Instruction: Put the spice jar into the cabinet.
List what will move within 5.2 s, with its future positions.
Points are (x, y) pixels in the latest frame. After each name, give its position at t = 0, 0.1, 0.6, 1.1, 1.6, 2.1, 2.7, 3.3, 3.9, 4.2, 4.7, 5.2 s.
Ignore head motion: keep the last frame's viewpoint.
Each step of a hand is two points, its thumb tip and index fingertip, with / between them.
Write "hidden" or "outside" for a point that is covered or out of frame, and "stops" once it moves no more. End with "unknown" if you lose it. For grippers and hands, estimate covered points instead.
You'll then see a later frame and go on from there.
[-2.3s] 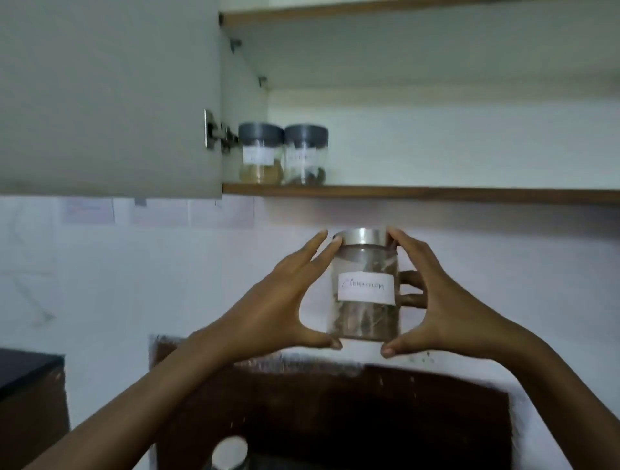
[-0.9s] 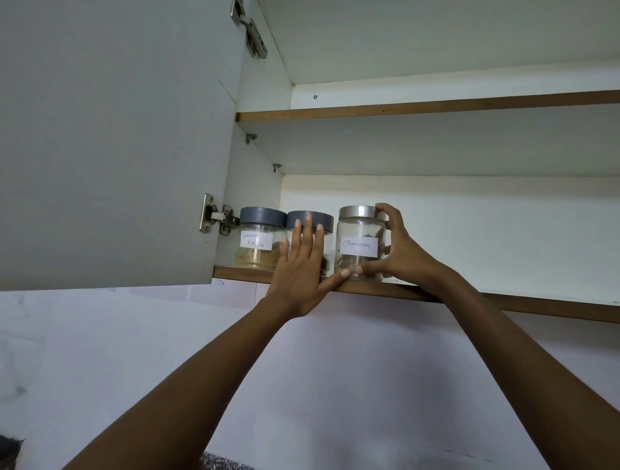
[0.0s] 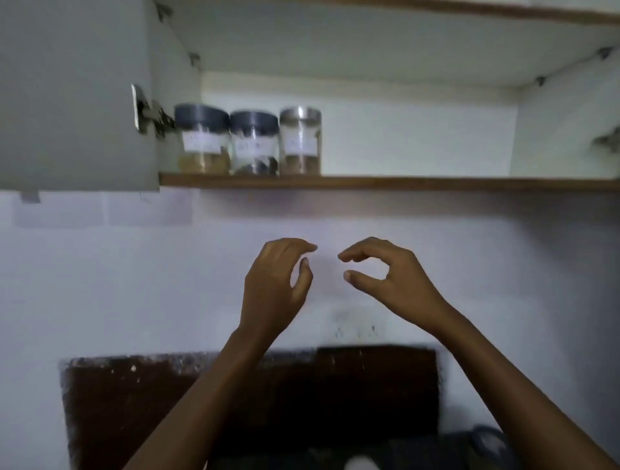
left hand: (303, 257)/(312, 246) (321, 309)/(331, 303) outside outside outside outside/(438, 438) outside/(438, 423) outside/(445, 431) outside/(446, 442) outside/(426, 441) outside/(433, 446) outside/(428, 432)
right hand: (344, 274)/(338, 261) (360, 327)/(352, 315) outside outside outside (469, 459)/(441, 433) outside/(463, 425) outside/(464, 433) outside/(455, 439) outside/(462, 434) outside/(471, 436) outside/(464, 425)

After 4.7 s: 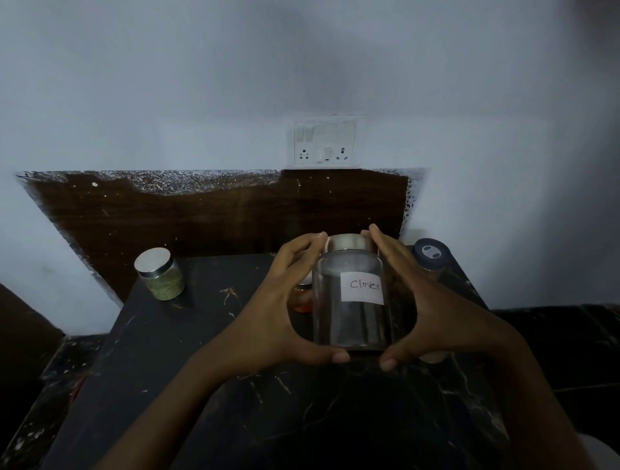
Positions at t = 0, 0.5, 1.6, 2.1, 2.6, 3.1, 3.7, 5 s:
steel-lidded cloves jar: (351, 293) (351, 280) outside outside outside outside stops
steel-lidded black pepper jar: (597, 455) (597, 455) (597, 455) (597, 455) (597, 455) (597, 455) (597, 455) (565, 439)
left hand: (344, 355)/(328, 233) (347, 346)/(324, 219) outside outside outside outside (436, 279)/(443, 277) outside/(564, 356)
right hand: (375, 370)/(369, 223) (374, 356)/(364, 213) outside outside outside outside (473, 301)/(474, 293) (566, 381)/(543, 356)

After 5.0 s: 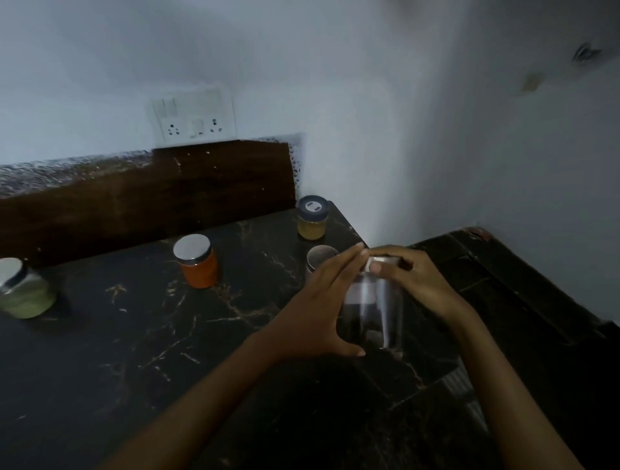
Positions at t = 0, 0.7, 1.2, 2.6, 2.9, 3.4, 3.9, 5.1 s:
steel-lidded black pepper jar: (375, 305) (223, 242) (202, 233) (183, 246) (136, 253) (4, 83) outside outside
left hand: (370, 349)/(367, 248) (238, 317)/(196, 171) (230, 311)/(179, 157) (205, 324)/(155, 169) (159, 327)/(124, 176) (76, 204)/outside outside outside
right hand: (370, 265)/(361, 254) (278, 300)/(259, 172) (263, 311)/(245, 155) (229, 312)/(215, 166) (194, 317)/(175, 164) (110, 195)/outside outside outside

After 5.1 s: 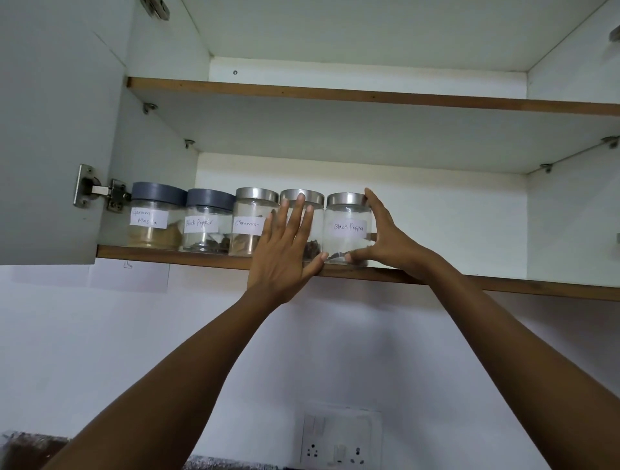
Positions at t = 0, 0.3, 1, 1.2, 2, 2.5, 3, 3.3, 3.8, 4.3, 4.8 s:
left hand: (326, 250)/(306, 204) (337, 273)/(334, 226) outside outside outside outside outside outside outside outside outside
right hand: (344, 257)/(366, 191) (360, 277)/(383, 214) outside outside outside outside outside outside outside outside outside

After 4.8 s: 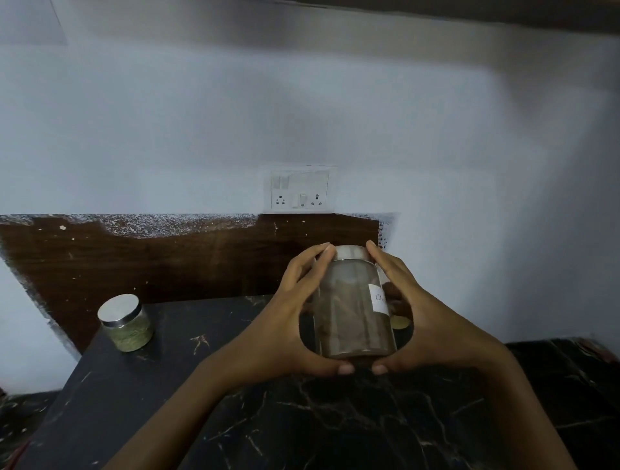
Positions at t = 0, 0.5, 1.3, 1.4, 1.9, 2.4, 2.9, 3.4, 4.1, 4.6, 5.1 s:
steel-lidded cinnamon jar: (354, 302) (352, 301) (368, 253) (381, 209) outside outside outside outside outside stops
grey-lidded coriander powder jar: (399, 314) (399, 314) (399, 314) (399, 314) (399, 314) (399, 314) (399, 314) (399, 314) (399, 314) (399, 314) (404, 300)
left hand: (356, 372)/(335, 240) (349, 370)/(334, 242) (351, 322)/(349, 195) (361, 282)/(362, 152) outside outside outside outside (348, 137)/(353, 129) (366, 304)/(373, 292) (393, 314)/(389, 279)
right hand: (367, 376)/(371, 243) (374, 374)/(370, 241) (382, 332)/(392, 185) (391, 291)/(407, 139) outside outside outside outside (422, 135)/(413, 119) (425, 292)/(425, 282) (405, 315)/(410, 289)

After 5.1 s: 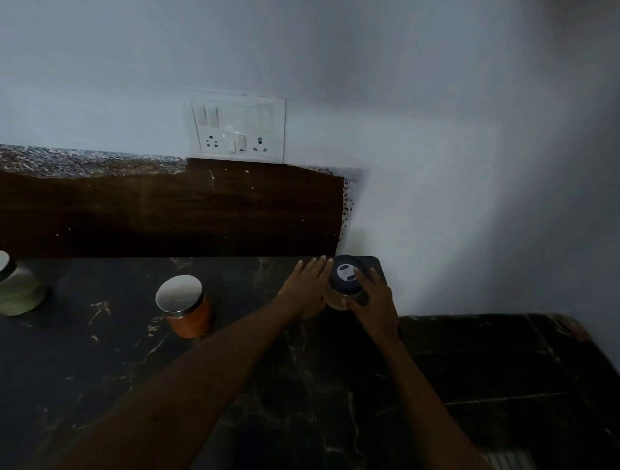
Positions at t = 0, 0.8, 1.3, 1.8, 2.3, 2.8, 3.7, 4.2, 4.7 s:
left hand: (327, 299)/(330, 255) (307, 311)/(331, 213) (155, 380)/(117, 126) outside outside outside outside outside unknown
right hand: (344, 300)/(356, 269) (363, 264)/(367, 237) (236, 297)/(274, 159) unknown

